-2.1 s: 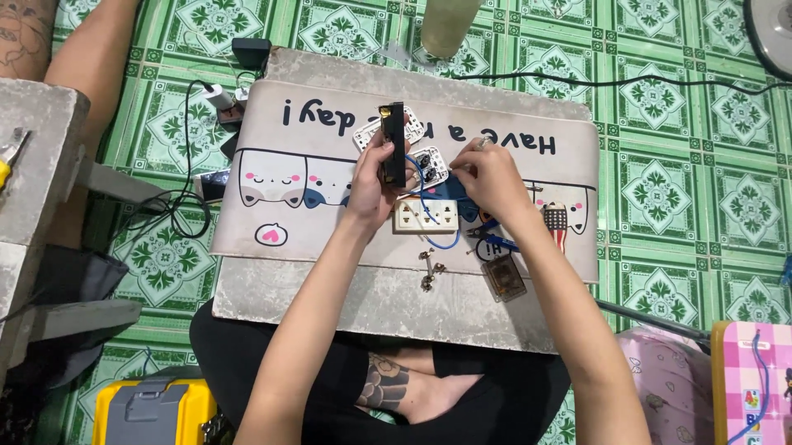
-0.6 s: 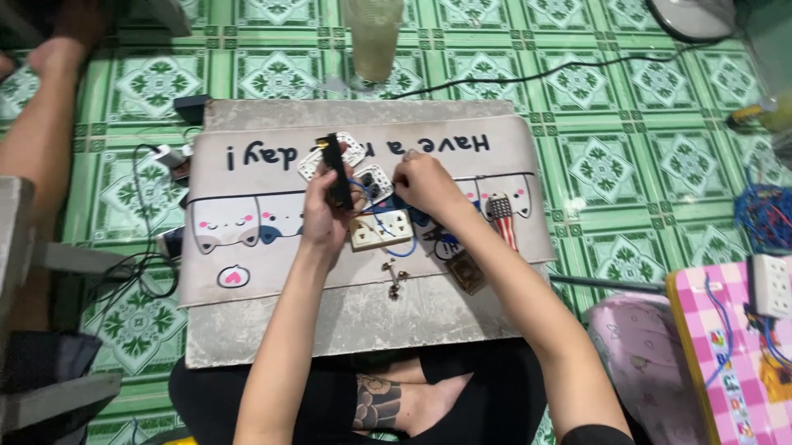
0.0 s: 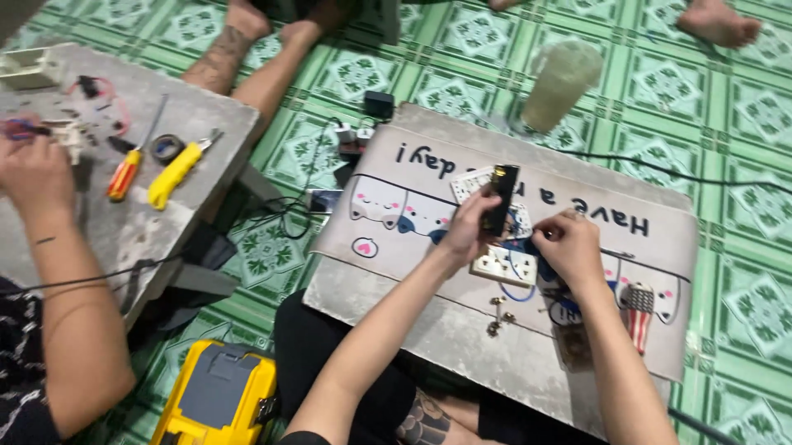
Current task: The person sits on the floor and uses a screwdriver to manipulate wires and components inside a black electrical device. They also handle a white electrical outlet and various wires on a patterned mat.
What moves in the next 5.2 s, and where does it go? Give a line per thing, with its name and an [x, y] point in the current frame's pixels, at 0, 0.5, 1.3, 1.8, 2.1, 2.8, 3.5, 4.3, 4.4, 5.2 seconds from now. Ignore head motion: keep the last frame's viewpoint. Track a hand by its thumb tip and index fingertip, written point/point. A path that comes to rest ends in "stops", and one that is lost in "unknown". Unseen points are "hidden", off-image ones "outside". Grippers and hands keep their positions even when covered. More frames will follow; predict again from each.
black socket module with brass contacts: [500, 200] [498, 201] [508, 209] [517, 215] [524, 217] [531, 217] [537, 220] stops
blue-handled screwdriver: [532, 236] [533, 235] [585, 231] [565, 253] [562, 256] [562, 252] [564, 254] stops
left hand: [499, 199]/[503, 184] [500, 202]/[505, 189] [506, 211]/[512, 188] [521, 225]/[519, 192] [527, 230]/[518, 190] [532, 231]/[526, 188] [536, 235]/[535, 191] stops
right hand: [537, 232]/[536, 228] [539, 234]/[537, 223] [593, 233]/[588, 230] [570, 257]/[568, 252] [567, 258]/[566, 253] [567, 254]/[565, 252] [569, 258]/[564, 254] [562, 257]/[564, 255] [563, 258]/[565, 256] [564, 261]/[569, 262]

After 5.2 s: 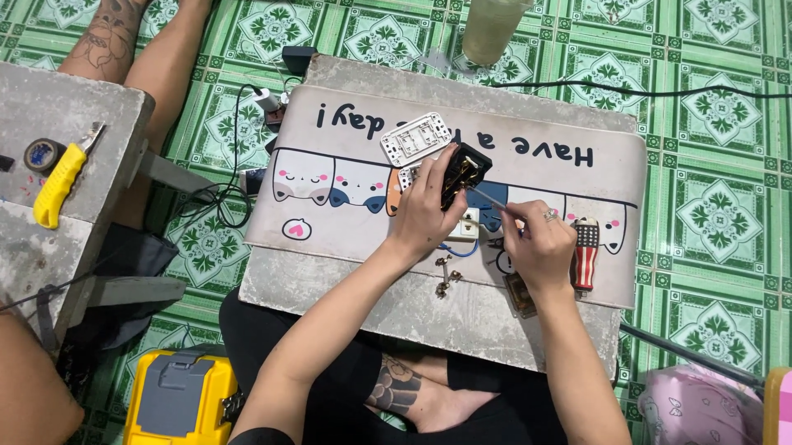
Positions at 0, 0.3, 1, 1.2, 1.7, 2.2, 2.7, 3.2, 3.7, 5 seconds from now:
black socket module with brass contacts: [464, 174] [464, 174] [468, 178] [471, 179] [472, 180] [473, 181] [463, 179] [388, 141] [421, 136] [449, 145]
blue-handled screwdriver: [504, 208] [502, 207] [503, 207] [503, 208] [500, 210] [498, 209] [496, 211] [519, 201] [515, 195] [520, 195]
short blue wire: hidden hidden hidden hidden hidden hidden hidden [425, 170] [435, 152] [504, 152]
left hand: [463, 192]/[456, 144] [465, 193]/[459, 145] [467, 195]/[461, 147] [469, 197]/[463, 148] [467, 198]/[462, 151] [467, 200]/[464, 157] [459, 195]/[447, 153] [387, 143]/[400, 115] [418, 148]/[418, 129] [421, 153]/[416, 131]
right hand: [505, 209]/[509, 209] [503, 206]/[508, 204] [497, 206]/[503, 203] [500, 206]/[501, 206] [498, 210]/[497, 211] [500, 209]/[497, 208] [498, 207]/[500, 209] [518, 197]/[520, 198] [506, 211]/[498, 208] [523, 227]/[542, 185]

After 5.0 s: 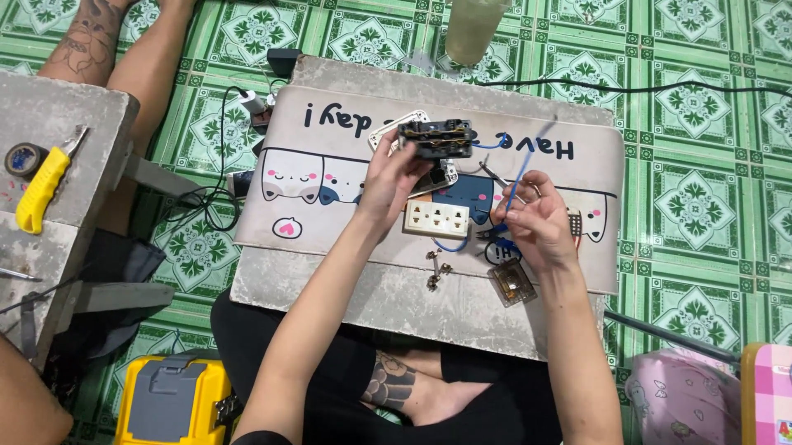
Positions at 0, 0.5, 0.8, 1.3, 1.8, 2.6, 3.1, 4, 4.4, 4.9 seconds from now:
black socket module with brass contacts: [437, 138] [467, 167] [475, 172] [475, 177] [476, 183] [471, 172] [464, 162] [463, 180] [466, 185] [502, 180]
short blue wire: [490, 145] [517, 154] [520, 167] [521, 168] [515, 169] [512, 158] [499, 121] [515, 135] [515, 139] [566, 131]
short blue wire: [521, 171] [562, 200] [546, 218] [548, 214] [540, 216] [529, 184] [502, 182] [484, 198] [479, 208] [525, 201]
left hand: [410, 147]/[404, 126] [463, 190]/[452, 147] [474, 200]/[467, 155] [473, 205]/[468, 160] [474, 208]/[470, 161] [470, 201]/[461, 155] [469, 193]/[458, 148] [465, 198]/[446, 186] [472, 203]/[462, 188] [502, 200]/[514, 171]
right hand: [511, 217]/[527, 175] [519, 194]/[522, 188] [505, 192]/[502, 194] [506, 190]/[501, 195] [496, 194]/[497, 203] [543, 190]/[549, 170] [525, 189]/[525, 183] [486, 201]/[491, 198] [488, 201]/[482, 205] [522, 196]/[529, 197]

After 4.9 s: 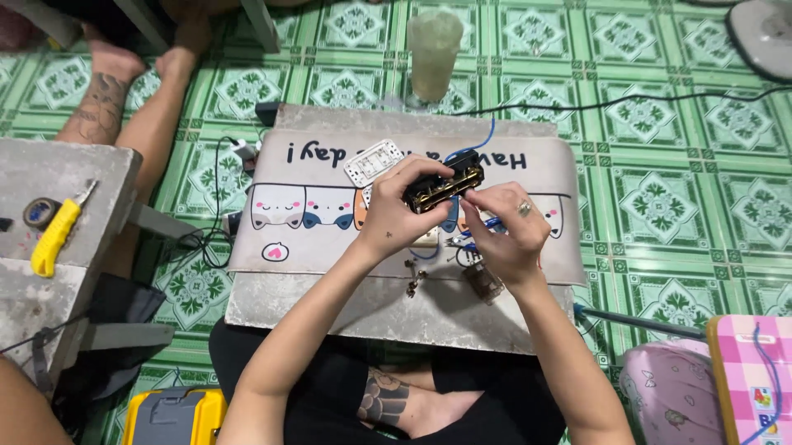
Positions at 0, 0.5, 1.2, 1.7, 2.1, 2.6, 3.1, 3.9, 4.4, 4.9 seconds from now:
black socket module with brass contacts: [443, 183] [441, 177] [425, 196] [425, 198] [427, 187] [436, 190] [424, 177] [378, 168] [355, 162] [357, 163]
blue-handled screwdriver: [477, 202] [477, 202] [477, 202] [477, 202] [477, 202] [477, 202] [477, 202] [474, 204] [458, 234] [448, 248]
short blue wire: [486, 137] hidden hidden hidden hidden hidden [482, 164] [420, 131] [386, 118] [387, 121]
short blue wire: [464, 198] hidden hidden hidden hidden hidden hidden [425, 176] [405, 170] [406, 170]
left hand: [447, 200]/[451, 173] [446, 185]/[460, 162] [443, 215]/[456, 179] [430, 214]/[415, 201] [428, 209]/[403, 194] [438, 210]/[444, 163] [422, 186]/[421, 153] [378, 174]/[378, 151] [353, 167]/[360, 144] [355, 167]/[363, 144]
right hand: [463, 194]/[465, 193] [474, 191]/[481, 154] [457, 207]/[450, 183] [453, 206]/[448, 173] [455, 205]/[481, 140] [453, 195]/[466, 164] [489, 194]/[487, 180] [481, 202]/[476, 198] [452, 224]/[456, 223] [434, 243]/[441, 235]

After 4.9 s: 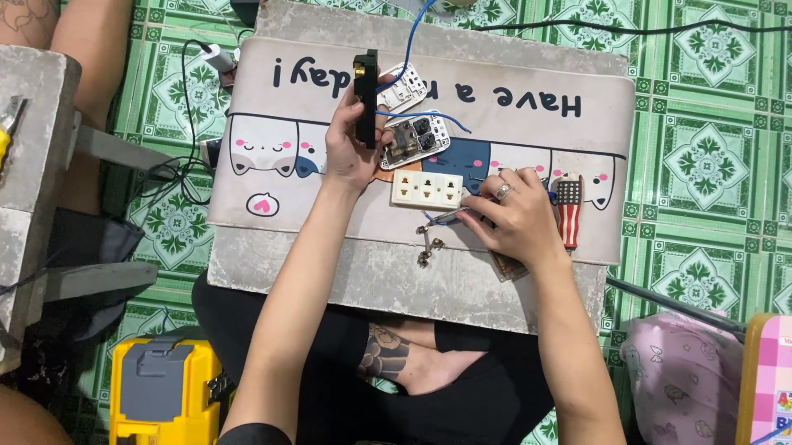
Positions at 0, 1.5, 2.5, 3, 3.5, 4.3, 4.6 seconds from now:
black socket module with brass contacts: [366, 99] [424, 137] [438, 151] stops
blue-handled screwdriver: [469, 211] [502, 183] [512, 177] [516, 175] stops
short blue wire: [411, 41] [493, 99] [513, 119] [516, 129] [512, 128] [519, 130] [513, 122]
short blue wire: [429, 114] [472, 174] [487, 185] [495, 187] stops
left hand: [363, 104]/[375, 72] [413, 139]/[440, 110] [430, 155]/[451, 123] [438, 158]/[459, 127] [437, 155]/[458, 128] [439, 157]/[460, 131] [435, 153]/[455, 126]
right hand: [457, 211]/[466, 202] [500, 178]/[507, 179] [503, 170]/[513, 174] [507, 170]/[518, 173] stops

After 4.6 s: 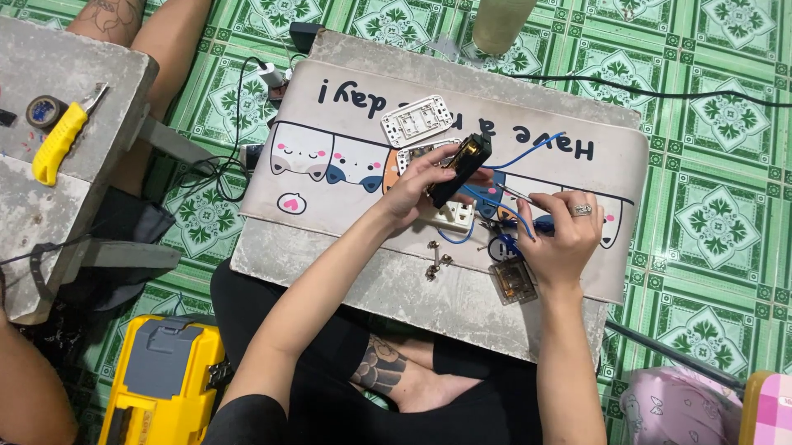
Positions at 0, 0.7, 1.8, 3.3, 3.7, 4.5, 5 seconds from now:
black socket module with brass contacts: [459, 171] [460, 172] [463, 177] [461, 175] [453, 168] [444, 146] [442, 150]
blue-handled screwdriver: [530, 201] [522, 203] [522, 201] [520, 201] [533, 199] [497, 204] [493, 203]
short blue wire: [528, 152] [535, 159] [539, 166] [535, 166] [527, 154] [498, 105] [502, 116]
left hand: [455, 171]/[476, 151] [455, 174]/[476, 154] [459, 180]/[482, 158] [457, 177]/[478, 158] [445, 170]/[469, 150] [436, 149]/[438, 128] [440, 154]/[440, 128]
right hand: [524, 194]/[532, 200] [515, 198]/[522, 199] [515, 198]/[521, 198] [516, 197]/[522, 198] [528, 191]/[536, 194] [500, 208]/[496, 199] [496, 211]/[495, 201]

